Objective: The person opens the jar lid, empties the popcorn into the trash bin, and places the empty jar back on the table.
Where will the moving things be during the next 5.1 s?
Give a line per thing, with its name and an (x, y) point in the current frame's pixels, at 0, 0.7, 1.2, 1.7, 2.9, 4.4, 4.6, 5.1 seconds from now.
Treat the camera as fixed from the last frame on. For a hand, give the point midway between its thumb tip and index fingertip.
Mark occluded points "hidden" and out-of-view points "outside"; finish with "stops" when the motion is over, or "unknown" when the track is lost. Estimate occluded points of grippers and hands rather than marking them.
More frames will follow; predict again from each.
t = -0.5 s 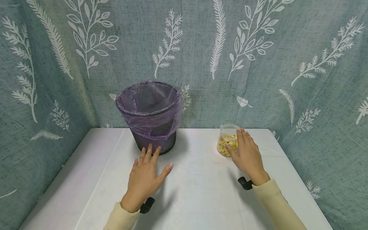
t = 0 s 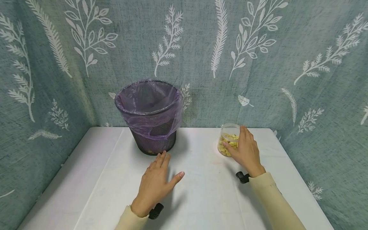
clear plastic jar: (229, 141) (229, 141) (229, 141) (225, 139) (206, 141) (201, 145) (202, 146) (202, 154)
clear plastic lid: (231, 128) (231, 129) (231, 129) (226, 127) (208, 132) (202, 135) (204, 136) (204, 141)
yellow popcorn: (228, 146) (228, 145) (228, 145) (223, 144) (204, 146) (199, 149) (200, 150) (201, 158)
left hand: (172, 163) (181, 168) (184, 169) (189, 164) (196, 147) (197, 150) (198, 151) (197, 157)
right hand: (227, 134) (226, 132) (227, 132) (223, 130) (203, 133) (198, 136) (198, 137) (198, 139)

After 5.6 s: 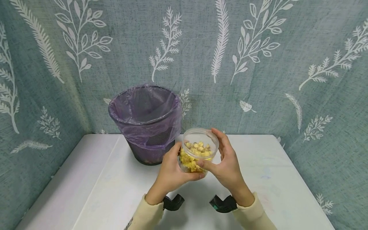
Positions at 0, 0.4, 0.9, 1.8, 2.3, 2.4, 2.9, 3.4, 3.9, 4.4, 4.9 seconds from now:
clear plastic jar: (198, 152) (198, 152) (202, 162) (200, 157) (198, 155) (197, 151) (200, 160) (199, 157) (201, 160) (198, 154) (198, 155)
yellow popcorn: (195, 157) (196, 157) (200, 167) (198, 162) (197, 160) (195, 157) (198, 165) (197, 161) (198, 164) (196, 159) (196, 159)
left hand: (193, 158) (194, 158) (196, 166) (195, 161) (194, 160) (193, 157) (194, 164) (194, 161) (194, 164) (193, 159) (194, 160)

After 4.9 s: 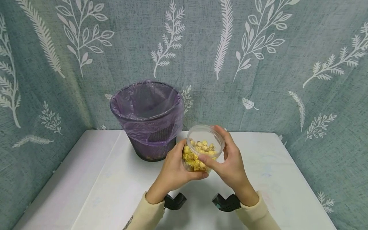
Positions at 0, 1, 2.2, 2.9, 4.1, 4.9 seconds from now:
clear plastic jar: (200, 152) (201, 161) (200, 161) (197, 162) (187, 160) (137, 92)
clear plastic lid: (205, 141) (233, 134) (231, 155) hidden hidden hidden
yellow popcorn: (198, 157) (200, 164) (198, 165) (195, 166) (186, 164) (134, 97)
left hand: (196, 157) (195, 165) (192, 165) (189, 166) (180, 165) (131, 98)
right hand: (203, 141) (230, 133) (226, 146) (209, 111) (168, 96) (168, 97)

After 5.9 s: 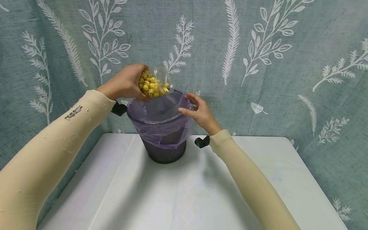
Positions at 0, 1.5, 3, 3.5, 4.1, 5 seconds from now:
clear plastic jar: (155, 83) (156, 89) (158, 94) (159, 96) stops
yellow popcorn: (152, 86) (154, 92) (155, 96) (158, 98) (155, 97) (158, 100)

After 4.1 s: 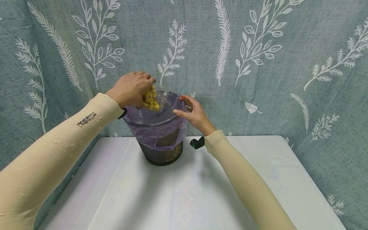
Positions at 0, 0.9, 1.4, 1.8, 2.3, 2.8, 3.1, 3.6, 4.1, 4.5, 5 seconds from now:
clear plastic jar: (154, 98) (155, 99) (156, 99) (157, 101) (158, 101) (158, 101) (159, 102) (160, 103) (159, 102) (156, 99) (151, 88)
yellow popcorn: (150, 100) (153, 103) (153, 102) (156, 104) (157, 106) (156, 105) (158, 106) (162, 112) (165, 153) stops
left hand: (143, 95) (142, 93) (147, 95) (146, 93) (150, 96) (152, 97) (151, 91) (150, 91) (148, 91) (145, 94) (142, 91)

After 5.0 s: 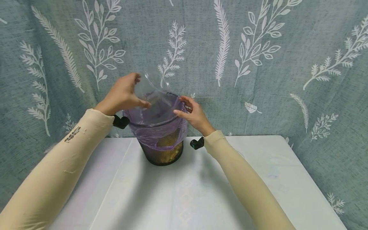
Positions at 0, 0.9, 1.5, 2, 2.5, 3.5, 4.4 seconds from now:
clear plastic jar: (152, 89) (146, 87) (158, 97) (183, 132) (199, 164) (207, 191) (206, 195)
left hand: (143, 91) (143, 90) (156, 102) (179, 139) (193, 169) (201, 193) (200, 197)

